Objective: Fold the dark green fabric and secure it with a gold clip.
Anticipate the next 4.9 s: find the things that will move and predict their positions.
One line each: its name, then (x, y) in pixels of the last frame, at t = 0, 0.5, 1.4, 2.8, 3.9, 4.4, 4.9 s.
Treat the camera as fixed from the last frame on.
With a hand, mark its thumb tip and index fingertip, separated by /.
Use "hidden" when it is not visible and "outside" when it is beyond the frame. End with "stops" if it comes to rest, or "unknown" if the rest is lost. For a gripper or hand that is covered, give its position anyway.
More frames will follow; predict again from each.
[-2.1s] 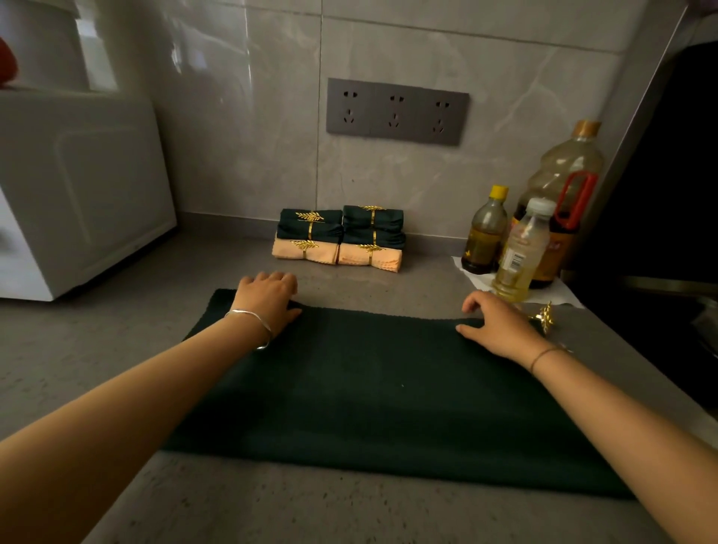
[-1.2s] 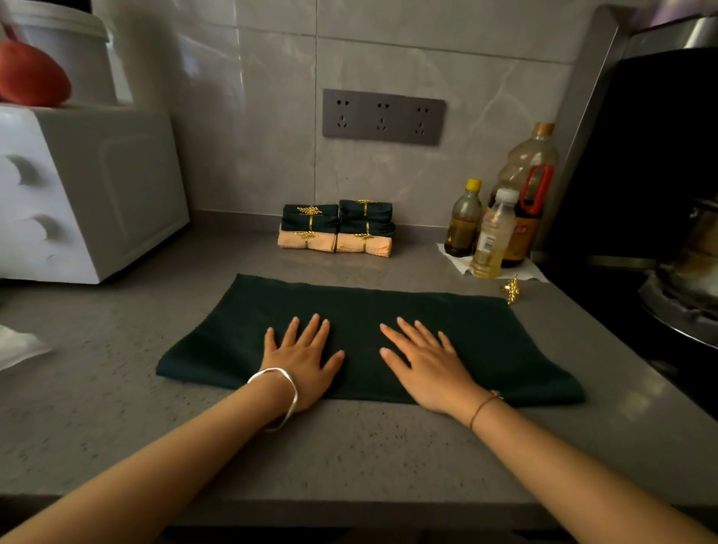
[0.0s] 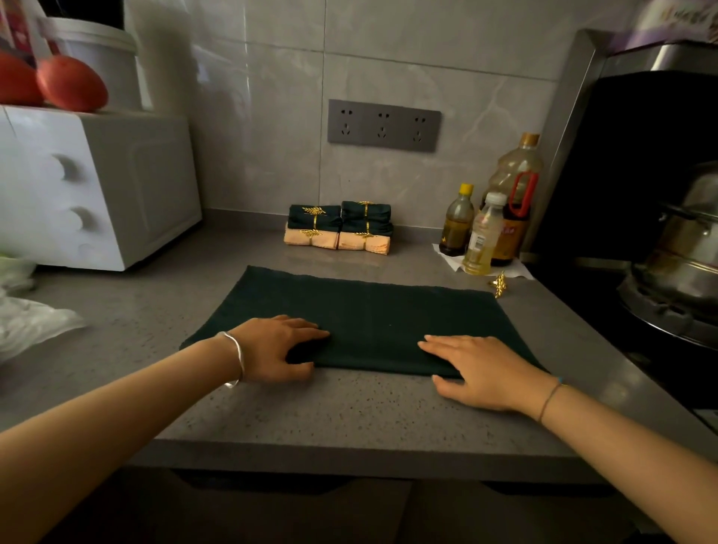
dark green fabric napkin: (368, 322) (363, 316) (369, 327) (366, 328) (362, 328) (362, 326) (350, 323)
left hand: (321, 365)/(334, 327) (301, 333)/(299, 335) (307, 300)/(293, 301) (373, 319)/(369, 295) (343, 318)/(343, 294) (283, 306)/(279, 286) (325, 318)/(335, 302)
right hand: (425, 374)/(412, 336) (449, 338)/(441, 346) (425, 307)/(427, 312) (455, 318)/(464, 299) (376, 314)/(379, 295) (373, 313)/(376, 295) (351, 362)/(334, 342)

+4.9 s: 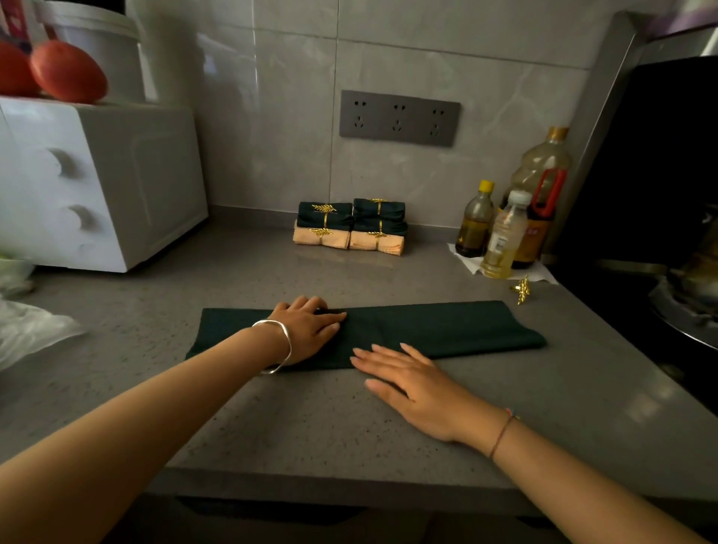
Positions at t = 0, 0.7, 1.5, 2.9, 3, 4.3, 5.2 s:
dark green fabric napkin: (365, 333) (397, 366) (397, 279) (402, 312) (402, 313) (399, 312) (415, 369)
left hand: (338, 326)/(347, 308) (395, 346)/(403, 322) (349, 286)/(359, 307) (369, 322)/(365, 336) (370, 325)/(365, 340) (396, 349)/(400, 321) (378, 399)/(408, 360)
right hand: (366, 378)/(347, 354) (450, 392)/(425, 363) (431, 270)/(418, 263) (430, 331)/(442, 341) (431, 333)/(445, 332) (421, 356)/(414, 325) (455, 433)/(424, 379)

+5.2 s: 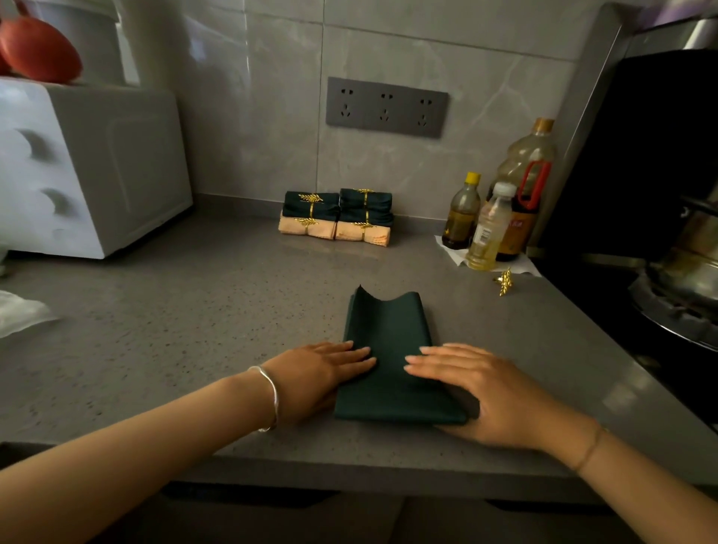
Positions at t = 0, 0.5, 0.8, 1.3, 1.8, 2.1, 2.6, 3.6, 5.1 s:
dark green fabric napkin: (390, 357) (389, 340) (386, 321) (384, 326) (385, 321) (380, 325) (384, 336) (394, 342) (394, 334)
left hand: (353, 386)/(385, 348) (345, 351)/(359, 337) (351, 335)/(346, 345) (368, 292)/(366, 294) (365, 296)/(364, 299) (364, 295)/(366, 288) (384, 335)/(378, 301) (366, 356)/(385, 329) (388, 317)/(389, 316)
right hand: (427, 419)/(399, 367) (426, 368)/(416, 360) (415, 331)/(424, 347) (410, 332)/(417, 309) (404, 315)/(417, 276) (383, 315)/(383, 290) (387, 329)/(389, 299) (423, 373)/(406, 333) (420, 314)/(418, 298)

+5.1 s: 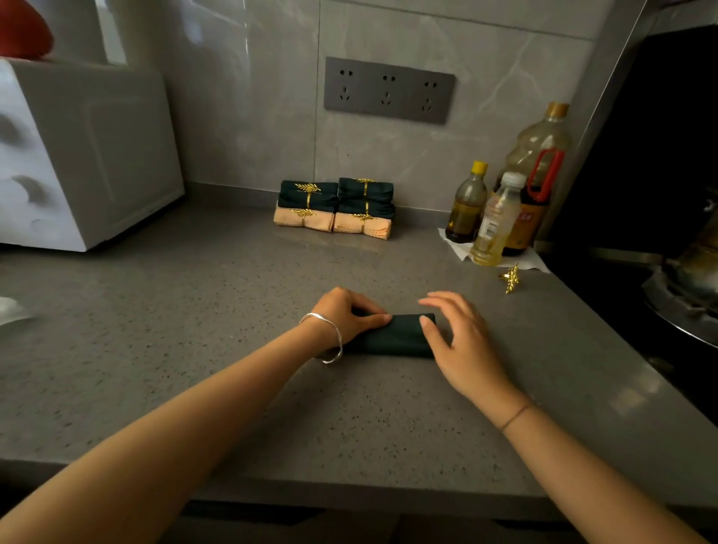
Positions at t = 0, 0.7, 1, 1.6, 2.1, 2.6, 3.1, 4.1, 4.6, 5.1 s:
dark green fabric napkin: (393, 335) (389, 342) (392, 343) (391, 342) (394, 335) (394, 327) (396, 327) (427, 289) (439, 286) (398, 271)
gold leaf clip: (510, 278) (510, 278) (510, 278) (510, 278) (510, 278) (510, 278) (510, 278) (517, 274) (510, 278) (461, 257)
left hand: (386, 316)/(388, 315) (378, 353)/(396, 326) (378, 356)/(398, 327) (368, 351)/(377, 325) (363, 332)/(363, 322) (360, 313)/(367, 306) (396, 326)/(408, 308) (435, 296)/(431, 284) (448, 292)/(441, 280) (411, 275)/(403, 259)
right hand: (421, 315)/(419, 297) (400, 337)/(395, 309) (405, 367)/(389, 336) (431, 364)/(422, 344) (435, 341)/(427, 335) (425, 314)/(425, 334) (424, 313)/(422, 308) (492, 263)/(495, 260) (506, 276)/(507, 278) (465, 253)/(459, 253)

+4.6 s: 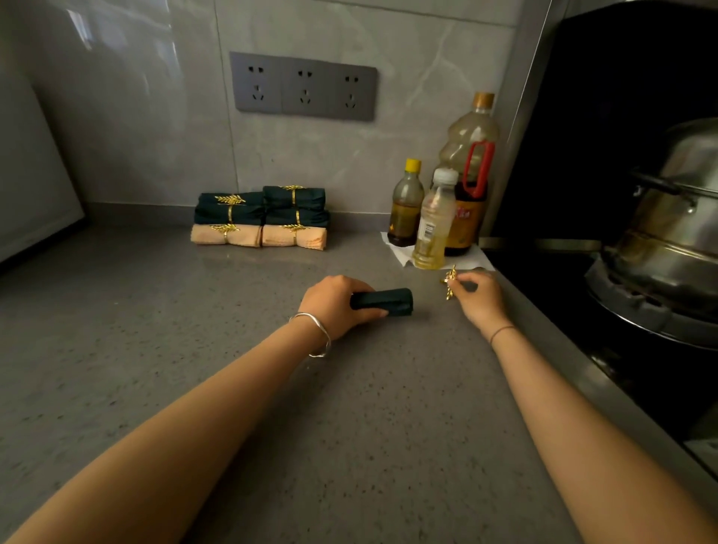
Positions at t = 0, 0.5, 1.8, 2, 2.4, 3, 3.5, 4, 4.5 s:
dark green fabric napkin: (372, 301) (318, 290) (325, 292) (331, 297) (334, 303) (334, 297) (331, 314) (336, 311) (349, 308)
gold leaf clip: (452, 282) (387, 268) (334, 251) (341, 252) (340, 259) (336, 263) (347, 279) (347, 281) (369, 279)
left hand: (381, 308)/(375, 293) (331, 295)/(324, 276) (337, 285)/(342, 250) (343, 287)/(349, 258) (349, 289)/(351, 270) (350, 286)/(343, 266) (359, 290)/(352, 274) (358, 305)/(352, 277) (356, 311)/(363, 289)
right hand: (448, 280)/(450, 282) (392, 263)/(388, 262) (353, 278)/(357, 258) (360, 273)/(363, 254) (364, 273)/(361, 251) (354, 270)/(367, 253) (366, 283)/(361, 264) (371, 287)/(364, 267) (368, 296)/(363, 278)

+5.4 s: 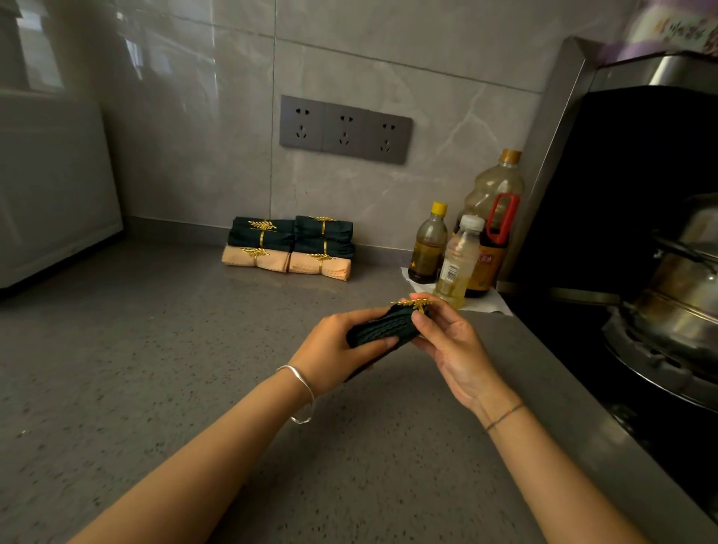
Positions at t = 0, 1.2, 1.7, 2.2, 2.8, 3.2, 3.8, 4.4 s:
dark green fabric napkin: (384, 332) (370, 366) (374, 374) (370, 363) (359, 367) (373, 338) (376, 362) (370, 355)
gold leaf clip: (414, 304) (405, 319) (404, 320) (401, 318) (386, 334) (378, 324) (374, 356) (376, 350)
left hand: (393, 341)/(398, 305) (377, 329)/(386, 350) (399, 349)/(402, 358) (392, 346)/(389, 352) (400, 355)/(392, 337) (392, 338)/(384, 312) (364, 379)/(370, 327) (352, 367)/(361, 339)
right hand: (417, 318)/(409, 295) (405, 334)/(395, 313) (402, 331)/(393, 312) (410, 318)/(388, 310) (400, 346)/(394, 324) (409, 330)/(409, 306) (389, 379)/(383, 333) (367, 372)/(368, 342)

